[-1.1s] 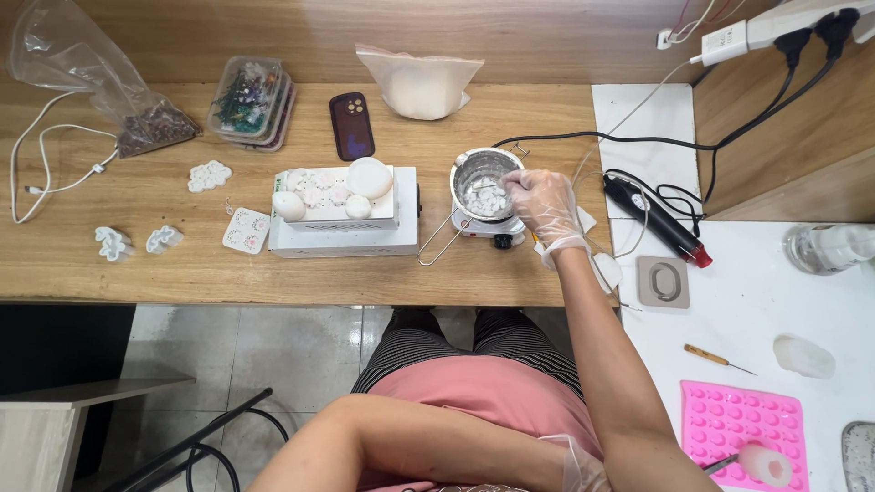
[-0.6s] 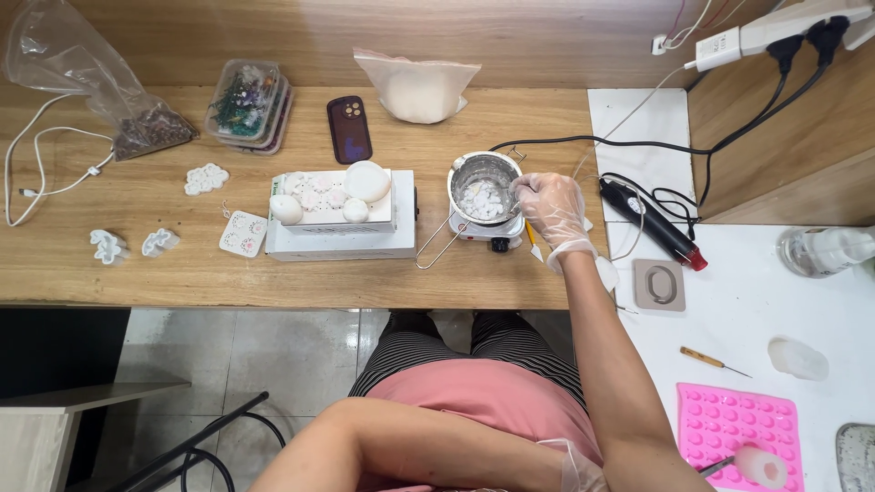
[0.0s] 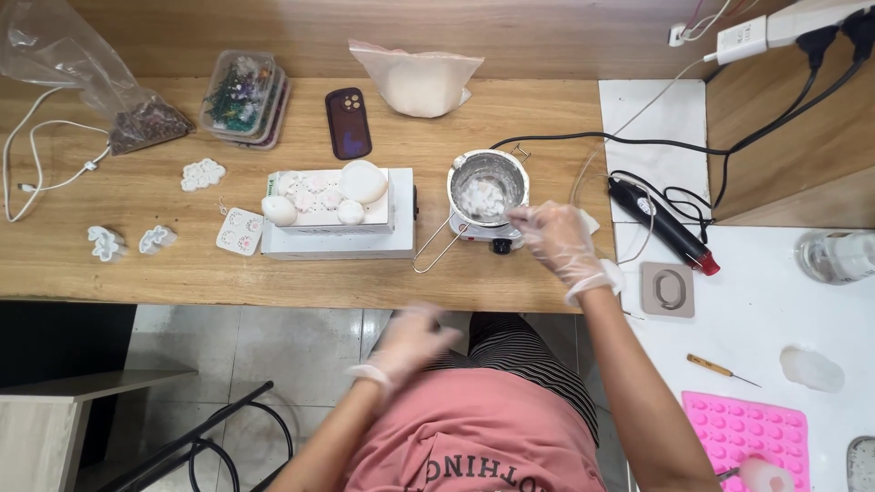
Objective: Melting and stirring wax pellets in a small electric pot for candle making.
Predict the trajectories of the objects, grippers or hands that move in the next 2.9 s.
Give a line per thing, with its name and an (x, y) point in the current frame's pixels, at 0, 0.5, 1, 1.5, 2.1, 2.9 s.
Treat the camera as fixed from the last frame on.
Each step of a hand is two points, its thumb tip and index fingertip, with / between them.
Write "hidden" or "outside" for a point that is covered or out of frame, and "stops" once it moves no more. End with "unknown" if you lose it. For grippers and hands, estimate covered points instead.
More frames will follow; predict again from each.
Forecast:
left hand: (456, 340)/(436, 317) (402, 303)/(328, 281) (405, 306)/(330, 285) (405, 305)/(330, 285) (406, 306)/(331, 284) (381, 292)/(312, 279)
right hand: (515, 219)/(510, 215) (518, 205)/(517, 201) (516, 201)/(517, 201) (523, 195)/(519, 195) (523, 209)/(522, 205) (528, 220)/(539, 192)

